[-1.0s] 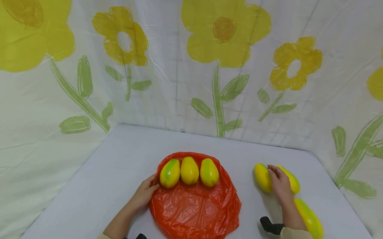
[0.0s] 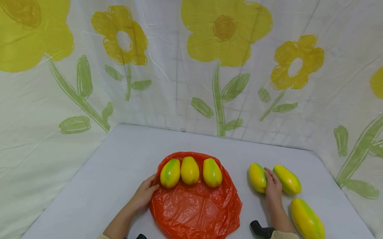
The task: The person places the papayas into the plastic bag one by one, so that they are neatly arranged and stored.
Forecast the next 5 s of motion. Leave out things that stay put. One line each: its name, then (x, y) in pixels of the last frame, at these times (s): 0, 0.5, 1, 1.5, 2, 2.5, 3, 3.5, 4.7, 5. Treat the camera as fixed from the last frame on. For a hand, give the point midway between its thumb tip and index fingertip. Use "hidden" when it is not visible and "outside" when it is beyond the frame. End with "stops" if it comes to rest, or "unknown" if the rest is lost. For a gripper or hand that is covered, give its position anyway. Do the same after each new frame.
yellow-green papaya: (258, 178) (258, 178) (256, 178) (255, 178) (260, 177) (257, 175) (232, 175) (195, 182) (162, 205) (162, 207)
right hand: (266, 169) (267, 170) (265, 170) (263, 170) (269, 169) (265, 167) (241, 166) (202, 171) (166, 193) (166, 194)

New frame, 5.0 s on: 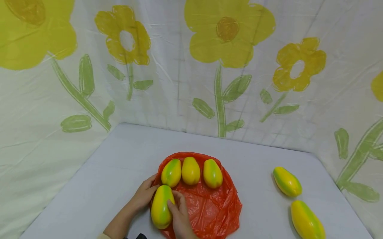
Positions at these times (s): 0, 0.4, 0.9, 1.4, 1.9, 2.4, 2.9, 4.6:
right hand: (167, 194) (168, 194) (169, 194) (171, 192) (206, 180) (250, 174) (290, 185) (306, 203)

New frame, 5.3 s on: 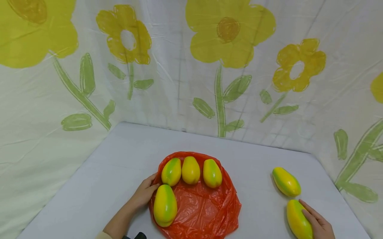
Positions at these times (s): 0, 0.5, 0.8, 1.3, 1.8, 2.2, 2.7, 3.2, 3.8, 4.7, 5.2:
yellow-green papaya: (299, 220) (303, 218) (300, 213) (295, 201) (256, 185) (219, 182) (190, 198) (186, 207) stops
right hand: (300, 202) (307, 201) unknown

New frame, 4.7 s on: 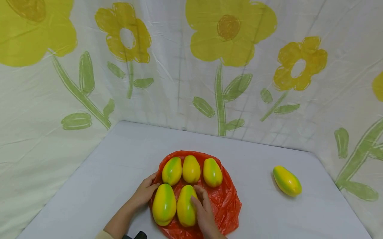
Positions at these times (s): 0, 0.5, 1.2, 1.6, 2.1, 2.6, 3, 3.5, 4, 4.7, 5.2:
yellow-green papaya: (287, 181) (287, 181) (287, 181) (287, 181) (287, 181) (287, 180) (284, 180) (287, 179) (289, 178) (273, 181) (253, 186)
right hand: (190, 189) (207, 178) (258, 165) (290, 159) unknown

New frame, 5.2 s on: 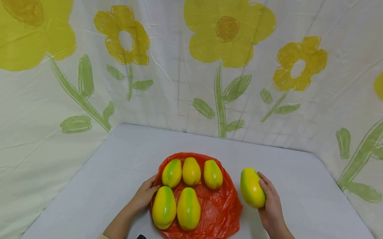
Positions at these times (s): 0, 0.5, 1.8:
yellow-green papaya: (253, 188) (228, 200) (212, 211)
right hand: (259, 174) (234, 184) (218, 196)

